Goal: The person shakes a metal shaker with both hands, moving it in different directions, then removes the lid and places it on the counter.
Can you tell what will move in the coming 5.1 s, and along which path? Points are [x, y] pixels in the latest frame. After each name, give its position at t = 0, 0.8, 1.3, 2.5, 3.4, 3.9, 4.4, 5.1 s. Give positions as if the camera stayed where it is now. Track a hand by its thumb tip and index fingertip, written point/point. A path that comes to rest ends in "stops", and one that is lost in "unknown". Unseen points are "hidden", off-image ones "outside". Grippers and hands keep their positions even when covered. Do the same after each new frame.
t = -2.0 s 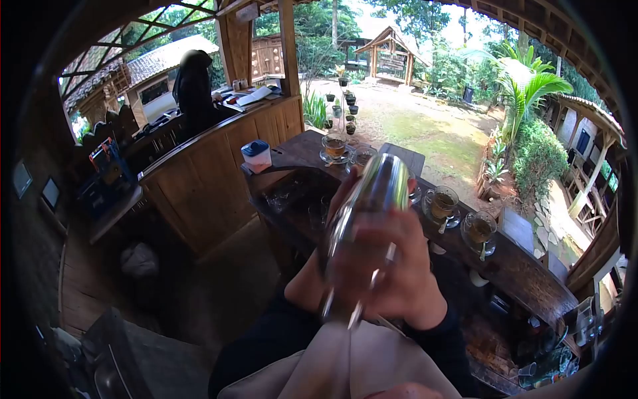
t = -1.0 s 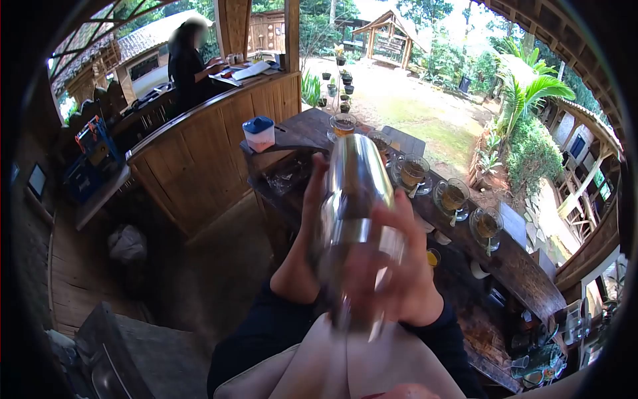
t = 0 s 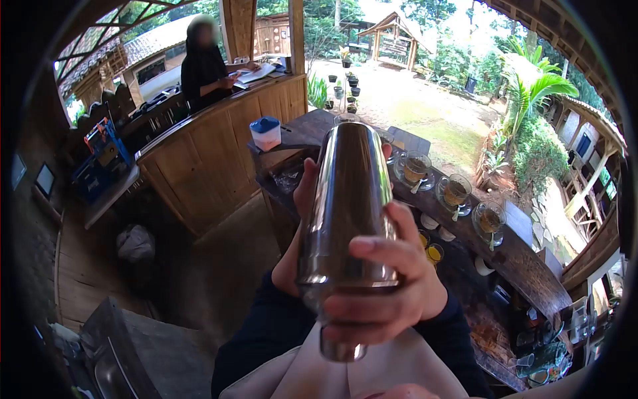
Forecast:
stainless steel cocktail shaker: [348, 231] [358, 194] [359, 238] [542, 226] hidden hidden hidden hidden
left hand: [339, 142]/[376, 141] [330, 145]/[365, 137] [336, 151]/[390, 141] [513, 197]/[528, 200] unknown
right hand: [336, 282]/[330, 286] [356, 221]/[358, 188] [346, 287]/[345, 271] [551, 269]/[569, 244] unknown

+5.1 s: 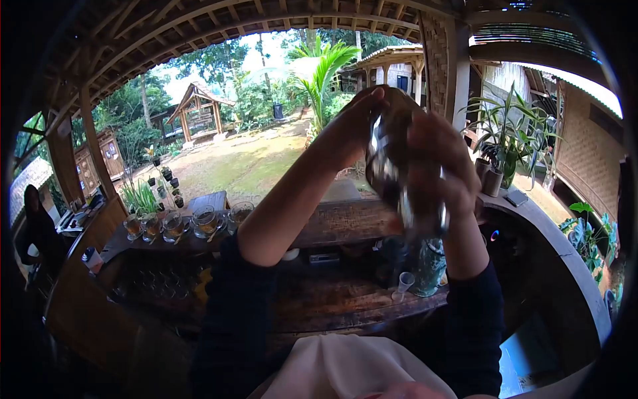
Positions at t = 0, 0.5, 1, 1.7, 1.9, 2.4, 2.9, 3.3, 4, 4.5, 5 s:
stainless steel cocktail shaker: [404, 158] [405, 132] [404, 127] [395, 233] [408, 144] [396, 160] [326, 190] [236, 200] [126, 282] [108, 299] [124, 291]
left hand: [380, 101]/[398, 93] [390, 107]/[408, 109] [385, 117]/[397, 121] [371, 139]/[405, 120] [381, 129]/[396, 135] [381, 134]/[397, 131] [314, 171]/[327, 153] [238, 198]/[247, 185] [114, 237]/[125, 224] [94, 276]/[98, 248] [107, 268]/[120, 247]
right hand: [392, 191]/[406, 171] [390, 153]/[408, 119] [389, 142]/[404, 107] [368, 276]/[372, 297] [391, 155]/[416, 124] [372, 183]/[395, 139] [299, 219]/[316, 179] [218, 243]/[220, 205] [120, 313]/[112, 314] [106, 326]/[98, 320] [117, 315]/[108, 307]

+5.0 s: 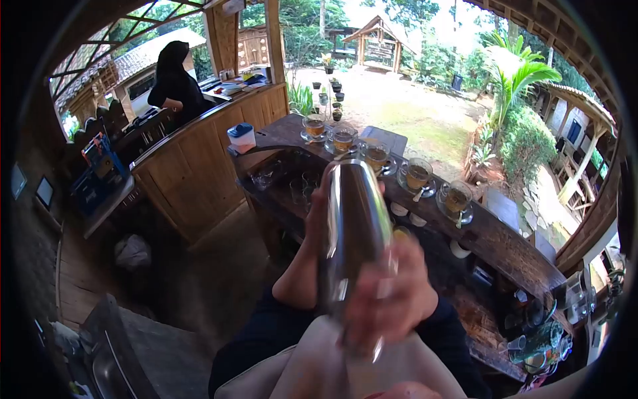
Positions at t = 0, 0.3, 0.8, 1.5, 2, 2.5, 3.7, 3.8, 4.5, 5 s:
stainless steel cocktail shaker: [356, 247] [379, 206] [525, 239] [607, 287] hidden hidden [599, 312] [601, 265] [521, 261] [427, 221]
left hand: [315, 187]/[347, 168] [371, 173]/[400, 176] [500, 169]/[523, 175] [614, 237]/[616, 244] unknown
right hand: [345, 289]/[347, 284] [371, 230]/[383, 211] [518, 277]/[542, 272] unknown

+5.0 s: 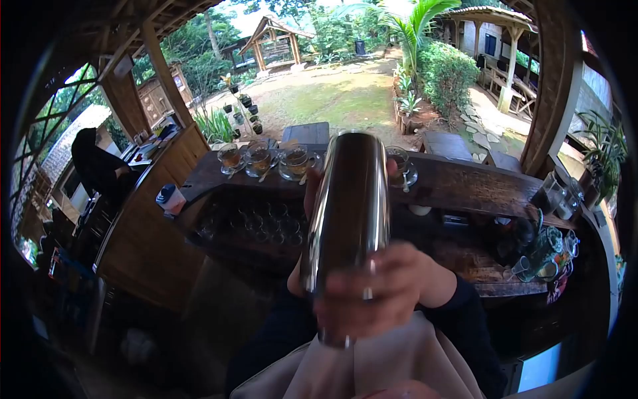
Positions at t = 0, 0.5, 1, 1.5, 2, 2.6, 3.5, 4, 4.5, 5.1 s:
stainless steel cocktail shaker: [348, 229] [296, 269] [309, 284] [350, 292] [392, 292] [489, 220] [596, 231] [592, 211] [569, 195] [521, 152]
left hand: [308, 170]/[368, 153] [261, 207]/[297, 165] [255, 218]/[300, 181] [298, 217]/[330, 178] [335, 222]/[373, 190] [448, 175]/[476, 176] [595, 157]/[604, 170] [583, 154]/[591, 157] [565, 168]/[569, 154] [504, 138]/[511, 138]
right hand: [349, 307]/[339, 309] [302, 323]/[285, 333] [313, 334]/[305, 340] [358, 348]/[353, 356] [394, 336]/[394, 344] [494, 259]/[508, 244] [587, 232]/[608, 234] [589, 228]/[612, 216] [570, 215]/[586, 201] [531, 181]/[538, 156]

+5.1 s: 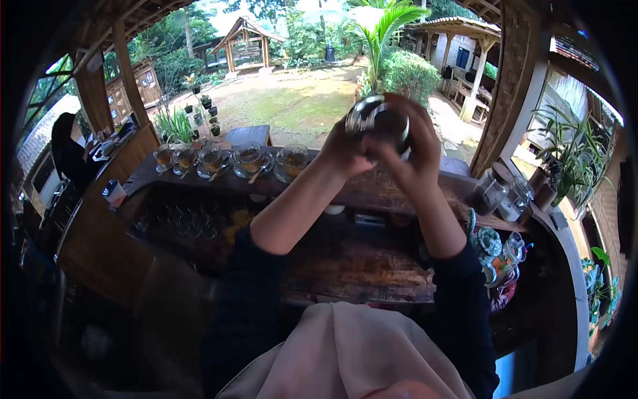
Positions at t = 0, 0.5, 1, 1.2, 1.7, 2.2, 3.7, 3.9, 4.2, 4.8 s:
stainless steel cocktail shaker: [377, 127] [277, 129] [186, 162] [145, 256] [128, 251] [155, 247] [459, 229] [477, 154] [533, 246] [520, 167]
left hand: [365, 117]/[386, 118] [272, 124]/[296, 123] [186, 153]/[201, 149] [133, 197]/[150, 164] [120, 208]/[139, 172] [140, 207]/[151, 168] [426, 137]/[457, 140] [454, 134]/[473, 140] [531, 170]/[549, 158] [504, 134]/[517, 146]
right hand: [367, 155]/[376, 122] [258, 165]/[259, 139] [165, 185]/[160, 164] [154, 282]/[143, 291] [133, 289]/[124, 297] [163, 293]/[152, 304] [444, 286]/[470, 306] [482, 166]/[502, 141] [511, 259]/[531, 272] [520, 201]/[550, 180]

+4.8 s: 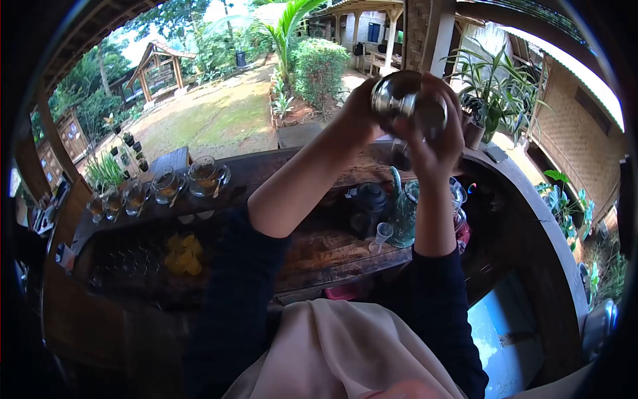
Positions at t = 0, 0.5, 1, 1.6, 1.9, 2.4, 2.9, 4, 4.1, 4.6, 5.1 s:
stainless steel cocktail shaker: [406, 104] [345, 108] [230, 152] [141, 212] [109, 251] [87, 290] [76, 297] [150, 225] [165, 204] [178, 230] [140, 238]
left hand: [386, 79]/[406, 87] [333, 88]/[353, 88] [225, 144]/[249, 135] [133, 202]/[149, 188] [95, 233]/[107, 209] [68, 271]/[70, 246] [61, 280]/[58, 258] [139, 218]/[158, 199] [156, 218]/[176, 198] [150, 222]/[173, 202] [130, 233]/[148, 214]
right hand: [404, 135]/[436, 100] [340, 135]/[360, 92] [213, 178]/[220, 137] [129, 232]/[127, 206] [104, 284]/[94, 267] [106, 331]/[95, 325] [88, 331]/[76, 324] [155, 257]/[143, 234] [155, 240]/[147, 209] [183, 265]/[167, 230] [141, 278]/[124, 255]

